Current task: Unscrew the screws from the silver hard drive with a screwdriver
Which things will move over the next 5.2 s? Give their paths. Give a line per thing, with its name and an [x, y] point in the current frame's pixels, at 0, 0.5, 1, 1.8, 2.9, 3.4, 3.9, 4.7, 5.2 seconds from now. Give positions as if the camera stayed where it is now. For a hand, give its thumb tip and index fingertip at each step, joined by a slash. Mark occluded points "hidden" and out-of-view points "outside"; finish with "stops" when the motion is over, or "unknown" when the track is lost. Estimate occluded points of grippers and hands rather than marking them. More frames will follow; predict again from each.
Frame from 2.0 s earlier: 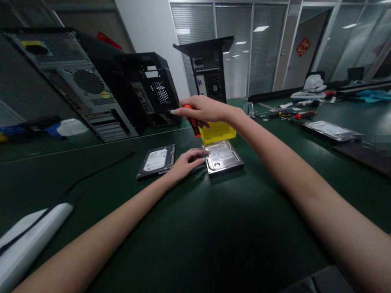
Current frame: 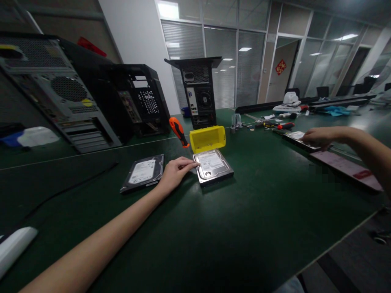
orange and black screwdriver: [183, 140] [185, 137] [181, 138] [186, 140] [191, 139] stops
left hand: [196, 164]/[199, 164] [196, 164]/[199, 164] [195, 161]/[198, 163] [204, 179]/[203, 158] stops
right hand: [299, 142]/[306, 146] [274, 123]/[274, 132] [175, 128]/[164, 123] [174, 135]/[175, 132] [174, 131]/[183, 131] [182, 127]/[181, 128] [175, 131]/[183, 129] [178, 129]/[176, 129] [175, 119]/[183, 134]

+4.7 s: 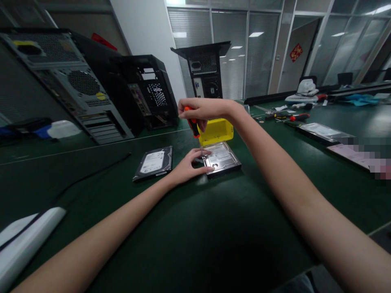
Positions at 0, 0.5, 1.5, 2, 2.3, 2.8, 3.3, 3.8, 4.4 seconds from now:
right hand: [183, 118]/[181, 118] [180, 107]/[189, 123] [181, 110]/[186, 124] [178, 115]/[184, 124] [182, 117]/[184, 123] [187, 114]/[186, 121] [183, 116]/[190, 120] [186, 111]/[188, 117] [181, 107]/[188, 121]

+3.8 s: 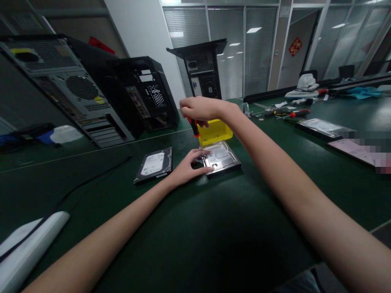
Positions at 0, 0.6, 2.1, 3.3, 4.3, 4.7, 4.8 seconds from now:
left hand: [212, 169]/[212, 153] [212, 169]/[212, 154] [211, 170]/[212, 154] [211, 170]/[212, 154] [210, 166]/[211, 151] [205, 159]/[203, 157] [205, 159]/[204, 157]
right hand: [183, 112]/[185, 118] [177, 109]/[186, 122] [174, 113]/[180, 121] [166, 123]/[184, 124] [172, 123]/[184, 124] [168, 122]/[180, 123] [165, 115]/[180, 122]

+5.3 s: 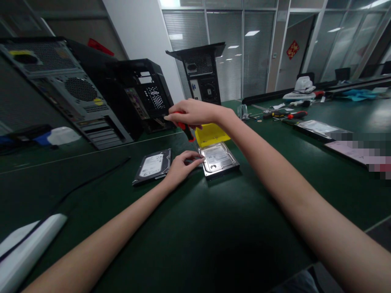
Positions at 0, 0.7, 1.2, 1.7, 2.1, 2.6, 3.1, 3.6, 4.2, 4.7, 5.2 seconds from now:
right hand: [167, 118]/[181, 126] [172, 121]/[178, 126] [171, 115]/[184, 125] [173, 118]/[184, 124] [166, 121]/[186, 122] [170, 121]/[174, 125] [171, 126]/[176, 125] [173, 119]/[181, 124] [172, 124]/[182, 122] [177, 128]/[180, 123] [183, 131]/[178, 123]

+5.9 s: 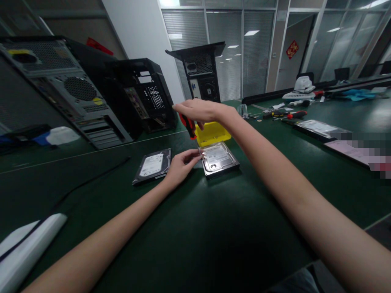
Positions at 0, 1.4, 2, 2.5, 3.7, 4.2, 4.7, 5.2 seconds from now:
orange and black screwdriver: [191, 133] [188, 135] [191, 132] [191, 134] [190, 132] [191, 131] [201, 120] [206, 127]
left hand: [202, 157]/[204, 153] [202, 156]/[205, 153] [202, 155]/[204, 150] [207, 165]/[206, 150] stops
right hand: [172, 110]/[184, 121] [169, 120]/[168, 125] [172, 103]/[178, 118] [180, 111]/[177, 119] [175, 111]/[177, 120] [179, 124]/[183, 124] [201, 118]/[195, 117] [208, 126]/[202, 125]

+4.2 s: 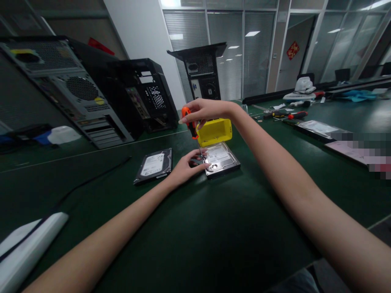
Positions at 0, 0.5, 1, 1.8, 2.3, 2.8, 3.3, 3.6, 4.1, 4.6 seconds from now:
orange and black screwdriver: [193, 131] [202, 120] [207, 126] [201, 127] [204, 128] [220, 93] [241, 112] [244, 114] [240, 120] [239, 123]
left hand: [208, 165]/[207, 151] [208, 165]/[207, 150] [208, 165]/[208, 150] [208, 165]/[207, 151] [208, 165]/[207, 150] [199, 146]/[202, 141] [217, 139]/[219, 137] [220, 138]/[223, 134] stops
right hand: [181, 123]/[185, 124] [202, 118]/[197, 117] [210, 126]/[203, 125] [205, 131]/[197, 129] [208, 132]/[200, 131] [220, 76]/[213, 73] [239, 97]/[235, 99] [242, 101]/[238, 104] [234, 109]/[232, 111] [234, 113]/[231, 115]

